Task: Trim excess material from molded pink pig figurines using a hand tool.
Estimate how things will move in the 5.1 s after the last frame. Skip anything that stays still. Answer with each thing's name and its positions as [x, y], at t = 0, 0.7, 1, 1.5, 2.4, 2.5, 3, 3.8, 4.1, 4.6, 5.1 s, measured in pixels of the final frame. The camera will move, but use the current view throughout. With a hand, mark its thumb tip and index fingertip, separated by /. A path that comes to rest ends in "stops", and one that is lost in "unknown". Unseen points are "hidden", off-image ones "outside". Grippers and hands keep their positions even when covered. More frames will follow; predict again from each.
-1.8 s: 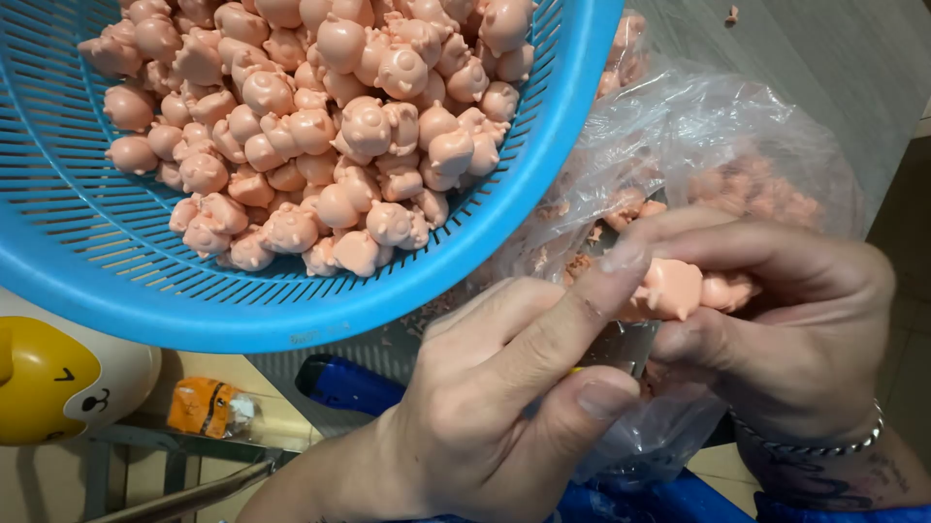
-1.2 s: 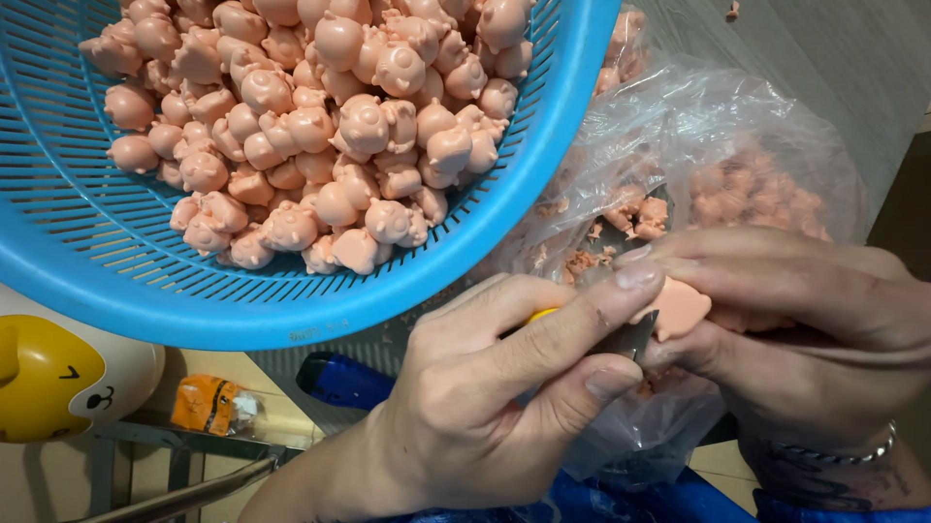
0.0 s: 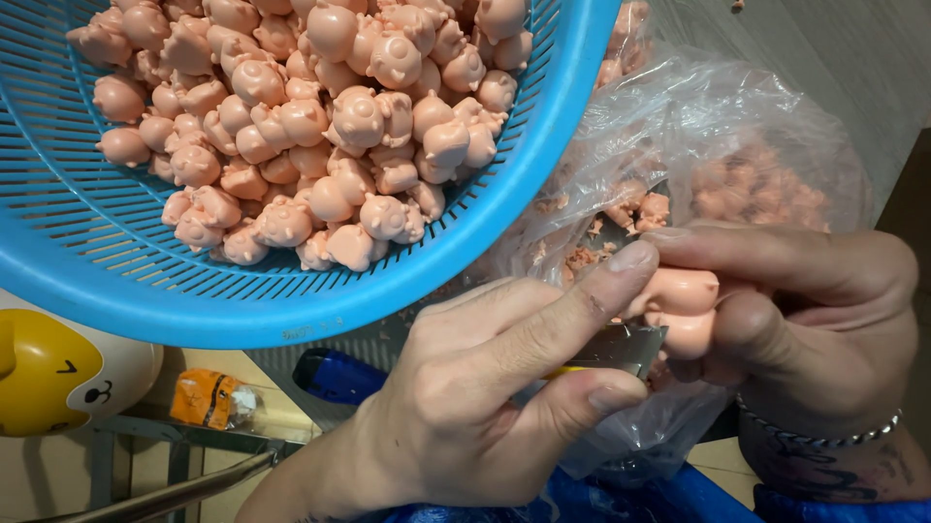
yellow utility knife: [611, 350] [619, 344] [567, 353] [527, 441] [578, 333] [579, 326] [585, 322] [598, 317] [572, 329] [599, 333] [595, 331]
pink pig figurine: [679, 309] [677, 315] [675, 301] [419, 205] [436, 189] stops
pink pig figurine: hidden hidden hidden [579, 105] [655, 265] [656, 272] [660, 270] [669, 299] [649, 259] [667, 278] [660, 283]
left hand: [635, 391]/[640, 264] [628, 388]/[645, 281] [602, 392]/[610, 258] [543, 499]/[588, 334] [602, 367]/[598, 245] [607, 363]/[604, 243] [614, 358]/[594, 232] [618, 356]/[619, 261] [613, 358]/[596, 223] [628, 364]/[617, 233] [616, 364]/[608, 235]
right hand: [734, 314]/[675, 244] [728, 333]/[671, 243] [733, 306]/[669, 222] [618, 69]/[515, 44] [649, 337]/[674, 198] [681, 353]/[651, 224] [663, 313]/[664, 226] [658, 335]/[683, 257] [694, 280]/[674, 182] [729, 284]/[669, 225] [726, 282]/[665, 230]

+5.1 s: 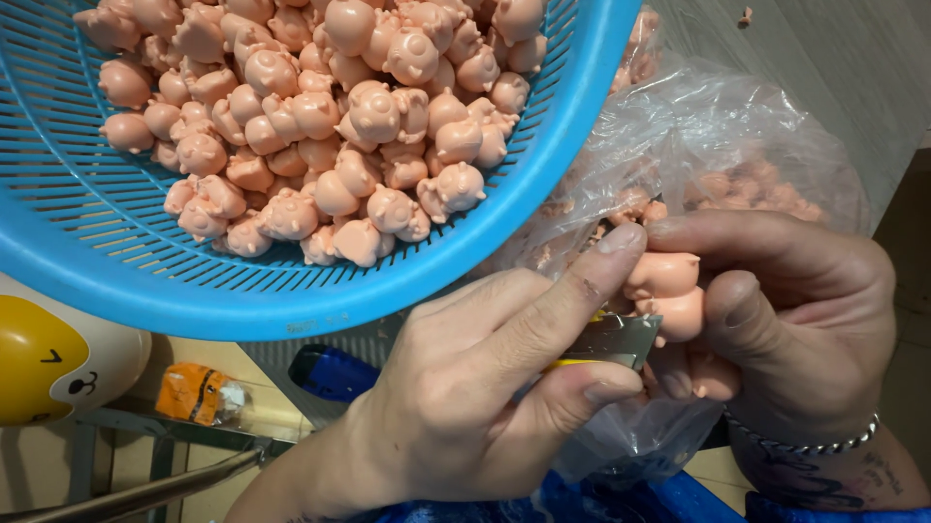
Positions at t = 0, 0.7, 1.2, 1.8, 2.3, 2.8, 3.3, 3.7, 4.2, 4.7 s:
yellow utility knife: [607, 341] [602, 349] [532, 447] [571, 461] [557, 353] [565, 356] [599, 351] [609, 352] stops
pink pig figurine: [665, 295] [658, 309] [585, 211] [170, 153] stops
pink pig figurine: hidden hidden hidden [654, 230] [637, 268] [703, 267] [668, 291] [668, 309] [667, 313] [667, 296]
left hand: [627, 376]/[624, 246] [621, 390]/[634, 263] [550, 508]/[601, 327] outside/[656, 380] [606, 391]/[595, 248] [610, 393]/[589, 239] [628, 387]/[622, 252] [631, 388]/[630, 271] [625, 375]/[618, 254] [637, 386]/[632, 245]
right hand: [737, 298]/[674, 242] [722, 318]/[669, 253] [615, 206]/[583, 180] [717, 223]/[631, 167] [665, 300]/[642, 222] [664, 325]/[728, 232] [659, 350]/[715, 215] [658, 358]/[681, 274] [652, 362]/[662, 269] [708, 327]/[682, 243]

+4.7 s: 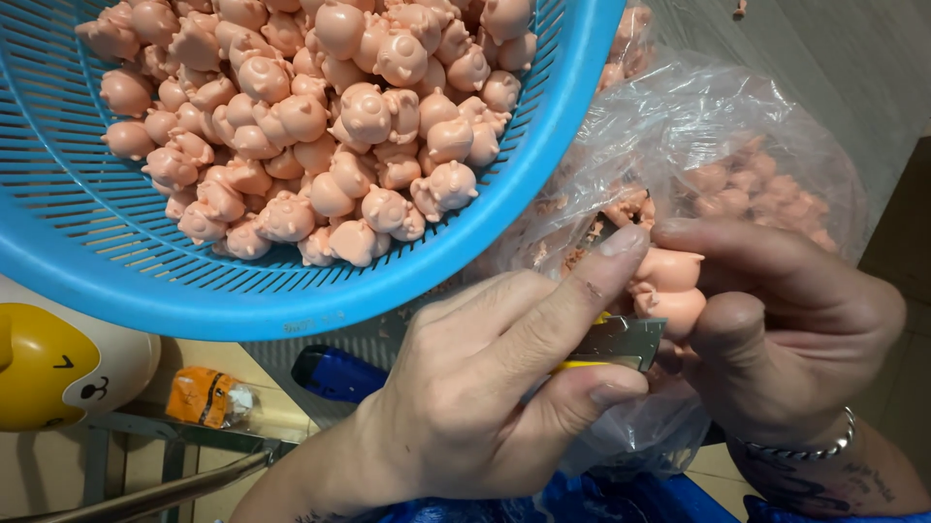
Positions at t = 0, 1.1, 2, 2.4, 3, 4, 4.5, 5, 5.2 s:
yellow utility knife: [611, 343] [607, 346] [611, 348] [568, 371] [586, 382] [599, 323] [600, 333] [586, 326] [594, 325]
pink pig figurine: [668, 291] [664, 301] [661, 312] [675, 286] hidden hidden hidden hidden hidden
pink pig figurine: hidden hidden hidden hidden [680, 249] [658, 281] [666, 302] [661, 255] [658, 265]
left hand: [637, 380]/[630, 241] [634, 388]/[631, 244] [619, 383]/[633, 266] [611, 417]/[608, 242] [626, 425]/[647, 274] [615, 360]/[613, 248] [616, 373]/[625, 269] [608, 358]/[612, 238] [624, 355]/[615, 216]
right hand: [709, 321]/[682, 238] [712, 317]/[681, 249] [710, 333]/[680, 263] [750, 302]/[682, 230] [744, 286]/[691, 17] [664, 312]/[658, 238] [650, 328]/[660, 249] [687, 299]/[652, 195] [694, 297]/[657, 201]

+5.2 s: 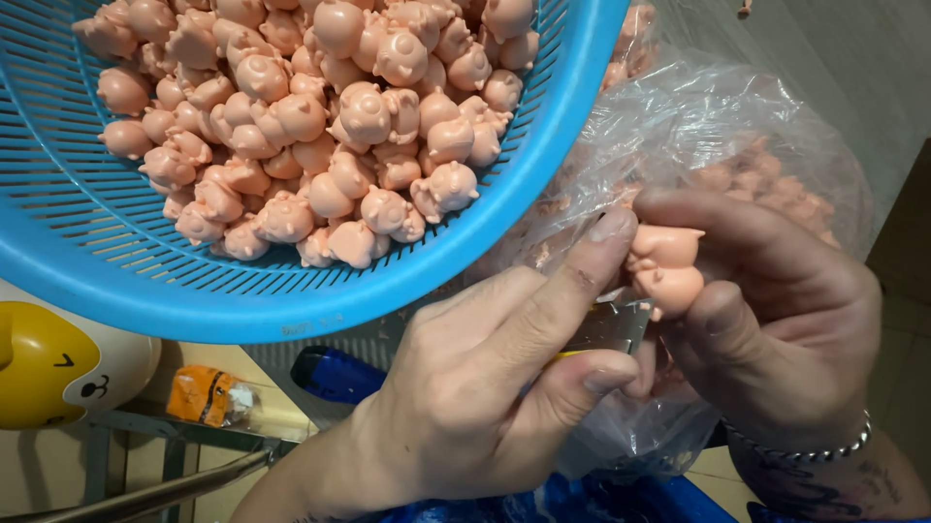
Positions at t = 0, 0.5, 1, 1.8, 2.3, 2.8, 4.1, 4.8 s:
yellow utility knife: [601, 330] [604, 335] [604, 333] [543, 359] [532, 407] [599, 335] [589, 312] [578, 335]
pink pig figurine: [666, 269] [659, 283] [658, 286] [658, 268] [466, 147] [293, 38] stops
pink pig figurine: hidden hidden hidden hidden hidden hidden [659, 247] [654, 267]
left hand: [631, 361]/[622, 219] [632, 373]/[617, 241] [621, 362]/[621, 243] [594, 400]/[597, 230] [568, 479]/[603, 324] [615, 359]/[609, 262] [624, 333]/[612, 262] [617, 363]/[615, 250]
right hand: [701, 301]/[663, 203] [683, 316]/[647, 219] [661, 312]/[656, 214] [682, 292]/[645, 196] unknown

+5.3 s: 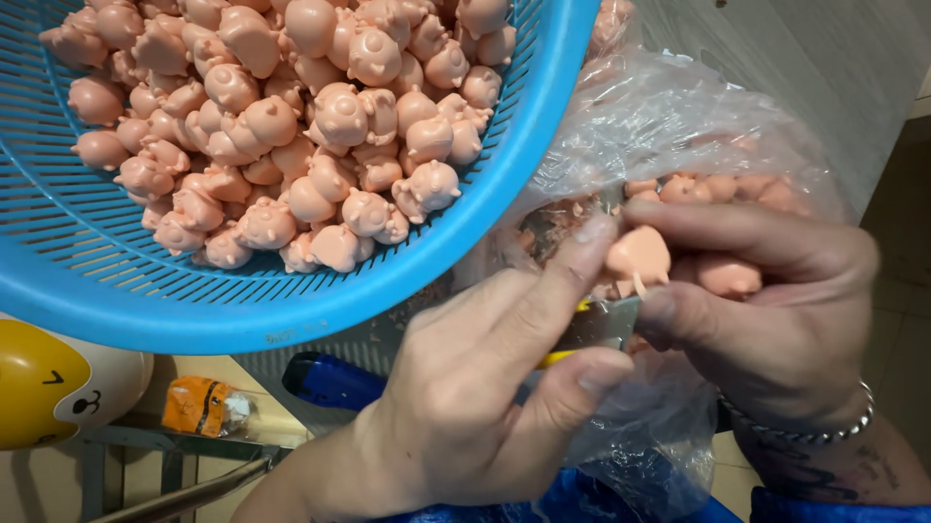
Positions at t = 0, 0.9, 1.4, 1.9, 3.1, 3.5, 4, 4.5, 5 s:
yellow utility knife: [588, 328] [594, 326] [591, 336] [600, 339] [557, 381] [571, 449] [524, 333] [540, 323] [570, 316]
pink pig figurine: [637, 259] [649, 296] [654, 275] [651, 290] [653, 266] [368, 81] [382, 106] stops
pink pig figurine: hidden hidden hidden hidden hidden hidden [648, 245] [645, 265] [643, 269]
left hand: [615, 357]/[597, 230] [607, 355]/[613, 259] [619, 366]/[605, 227] [618, 370]/[617, 248] [612, 426]/[605, 255] [618, 497]/[638, 347] [569, 357]/[562, 241] [580, 347]/[571, 232] [592, 350]/[589, 235]
right hand: [630, 312]/[641, 218] [641, 337]/[668, 256] [692, 276]/[643, 219] [689, 289]/[650, 238] [692, 241]/[644, 210] [621, 48]/[553, 121] [701, 240]/[613, 198] [623, 339]/[642, 220] [621, 319]/[648, 201]

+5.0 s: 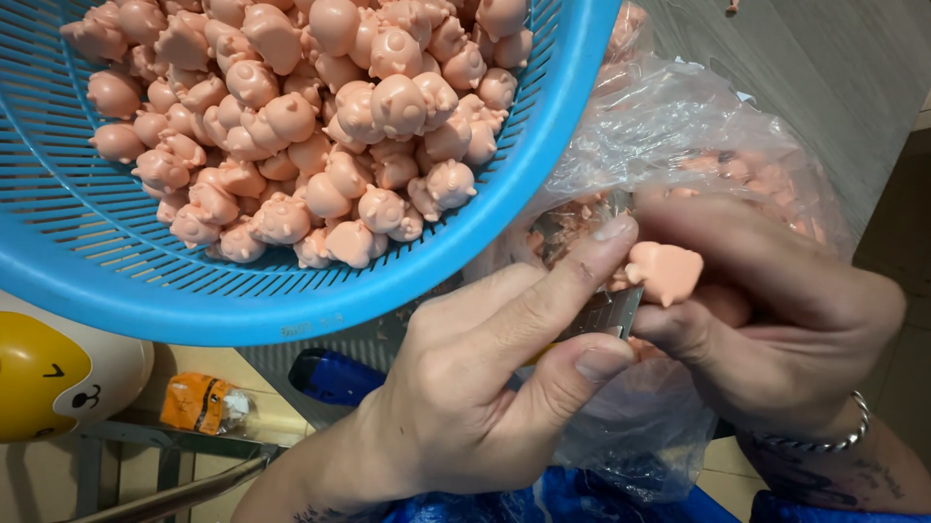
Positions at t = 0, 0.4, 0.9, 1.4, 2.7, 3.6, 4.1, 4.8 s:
yellow utility knife: [596, 315] [603, 325] [601, 322] [589, 339] [590, 337] [566, 424] [598, 399] [596, 324]
pink pig figurine: [663, 272] [667, 289] [656, 296] [668, 275] [653, 290] [578, 164] hidden hidden
pink pig figurine: hidden hidden hidden hidden hidden hidden [681, 226] [691, 245]
left hand: [619, 349]/[618, 235] [623, 360]/[624, 251] [615, 355]/[616, 253] [630, 373]/[619, 242] [626, 373]/[623, 250] [614, 484]/[624, 305] [659, 461]/[670, 296] [638, 354]/[621, 231]
right hand: [639, 321]/[670, 205] [641, 346]/[650, 263] [634, 330]/[645, 245] [708, 288]/[663, 209] [681, 309]/[655, 224] [611, 238]/[593, 146] [715, 246]/[655, 141] [785, 216]/[687, 201]

